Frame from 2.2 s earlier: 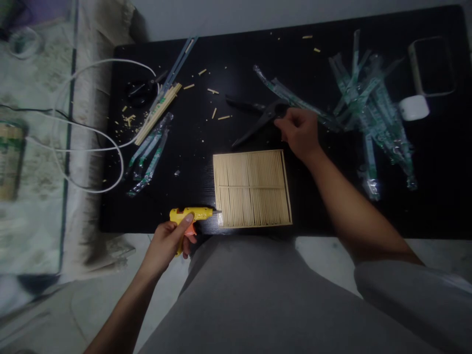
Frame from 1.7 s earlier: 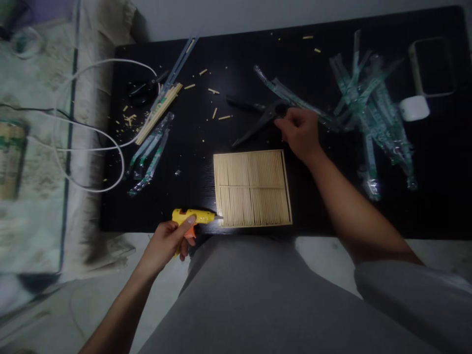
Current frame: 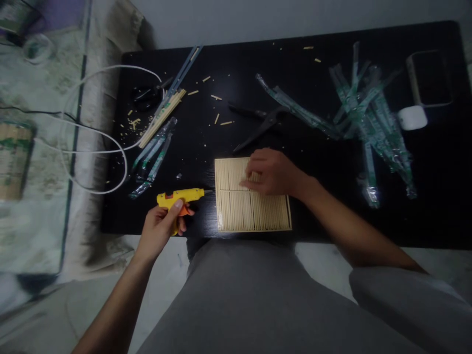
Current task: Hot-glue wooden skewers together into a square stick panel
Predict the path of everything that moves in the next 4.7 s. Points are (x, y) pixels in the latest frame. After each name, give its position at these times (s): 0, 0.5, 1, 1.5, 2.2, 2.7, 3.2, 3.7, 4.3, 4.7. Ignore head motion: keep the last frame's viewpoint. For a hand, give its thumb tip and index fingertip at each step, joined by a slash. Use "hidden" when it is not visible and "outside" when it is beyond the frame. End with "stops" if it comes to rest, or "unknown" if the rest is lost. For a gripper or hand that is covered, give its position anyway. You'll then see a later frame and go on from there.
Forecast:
yellow hot glue gun: (179, 197) (186, 189) (183, 182) (185, 181) (188, 181) (189, 195) (189, 208) (189, 219) (190, 189) (190, 172)
thin wooden skewer: (249, 191) (247, 175) (246, 172) (253, 158) stops
left hand: (185, 200)/(191, 214) (196, 194)/(196, 206) (193, 185)/(195, 197) (193, 183)/(195, 199) (196, 186)/(190, 205) (196, 199)/(187, 222) (195, 213)/(183, 238) (194, 223)/(187, 246) (199, 191)/(193, 212) (198, 172)/(193, 195)
right hand: (242, 183)/(253, 181) (245, 171)/(248, 175) (246, 167)/(247, 171) (252, 151)/(252, 159) (251, 148)/(255, 158) stops

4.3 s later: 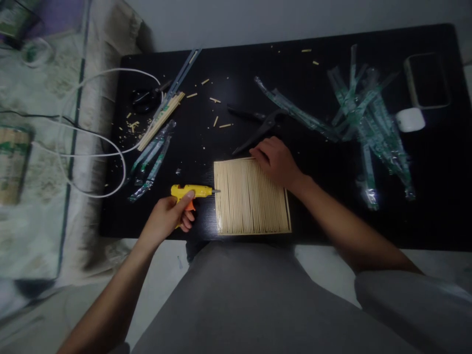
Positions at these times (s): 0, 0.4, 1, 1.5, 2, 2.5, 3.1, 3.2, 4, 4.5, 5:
yellow hot glue gun: (190, 192) (189, 175) (190, 208) (185, 182) (186, 196) (187, 216) (188, 172) (188, 176) (192, 209) (190, 186) (192, 217)
left hand: (198, 193)/(192, 215) (197, 175)/(193, 198) (196, 212)/(196, 229) (190, 185)/(190, 204) (191, 199)/(181, 223) (191, 220)/(184, 243) (194, 172)/(196, 195) (194, 177)/(195, 199) (200, 211)/(194, 234) (198, 187)/(195, 211) (201, 222)/(193, 242)

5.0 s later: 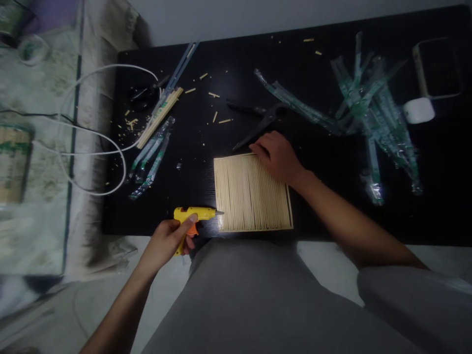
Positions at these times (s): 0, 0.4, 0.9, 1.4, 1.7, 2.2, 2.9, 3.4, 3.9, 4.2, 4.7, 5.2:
yellow hot glue gun: (192, 214) (193, 224) (192, 208) (193, 224) (194, 228) (191, 196) (188, 172) (188, 187) (191, 210) (193, 222) (192, 220) (186, 180)
left hand: (201, 219)/(194, 239) (199, 226)/(190, 253) (200, 211)/(193, 234) (200, 226)/(188, 252) (201, 230)/(188, 257) (200, 197)/(193, 220) (193, 173)/(191, 197) (196, 189)/(190, 209) (197, 214)/(190, 237) (197, 225)/(190, 252) (197, 224)/(191, 247) (192, 181)/(190, 200)

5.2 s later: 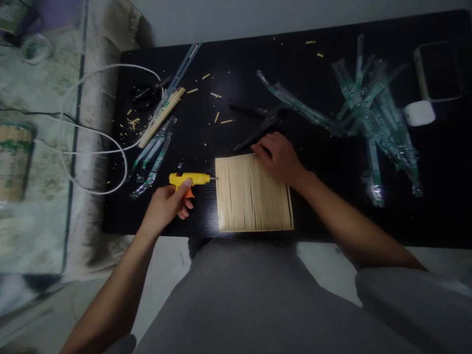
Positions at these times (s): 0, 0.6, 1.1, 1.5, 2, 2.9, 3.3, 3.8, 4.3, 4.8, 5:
yellow hot glue gun: (187, 180) (185, 176) (186, 191) (188, 203) (191, 217) (193, 202) (192, 183) (192, 173) (194, 209) (195, 223) (195, 224)
left hand: (194, 181)/(191, 200) (190, 179)/(193, 193) (192, 195)/(189, 212) (196, 208)/(183, 226) (197, 222)/(183, 242) (201, 204)/(194, 228) (199, 184)/(193, 208) (200, 176)/(192, 199) (201, 211)/(189, 237) (200, 227)/(188, 250) (200, 227)/(189, 248)

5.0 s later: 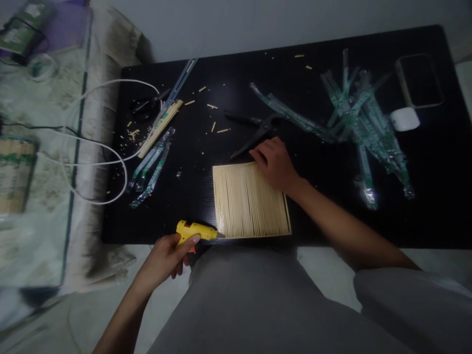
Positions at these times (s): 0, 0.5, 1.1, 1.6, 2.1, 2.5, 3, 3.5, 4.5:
yellow hot glue gun: (194, 231) (192, 195) (190, 181) (192, 212) (193, 214) (193, 192) (191, 181) (184, 179) (170, 164)
left hand: (200, 235)/(188, 256) (200, 198)/(190, 215) (198, 183)/(191, 203) (201, 217)/(190, 237) (201, 217)/(190, 238) (198, 194)/(190, 216) (199, 182)/(190, 205) (191, 183)/(186, 205) (184, 173)/(186, 180)
right hand: (251, 152)/(254, 160) (255, 152)/(254, 155) (272, 156)/(264, 159) (269, 156)/(262, 159) (265, 155)/(258, 159) (261, 157)/(254, 161) (259, 156)/(253, 159) (263, 148)/(269, 151) (262, 142)/(279, 152)

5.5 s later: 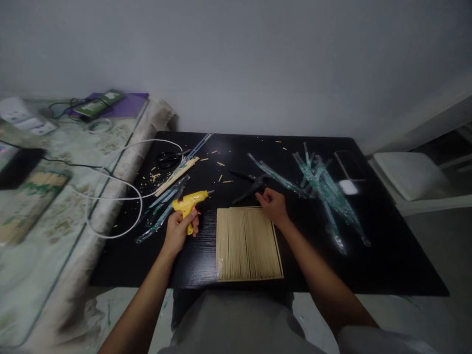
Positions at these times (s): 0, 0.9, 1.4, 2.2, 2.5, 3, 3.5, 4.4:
yellow hot glue gun: (189, 202) (191, 200) (197, 215) (191, 230) (194, 233) (194, 228) (197, 212) (199, 232)
left hand: (198, 211)/(197, 218) (198, 210)/(197, 219) (199, 216)/(196, 238) (197, 237)/(192, 252) (198, 239)/(190, 255) (199, 234)/(186, 251) (201, 218)/(198, 232) (207, 237)/(195, 256)

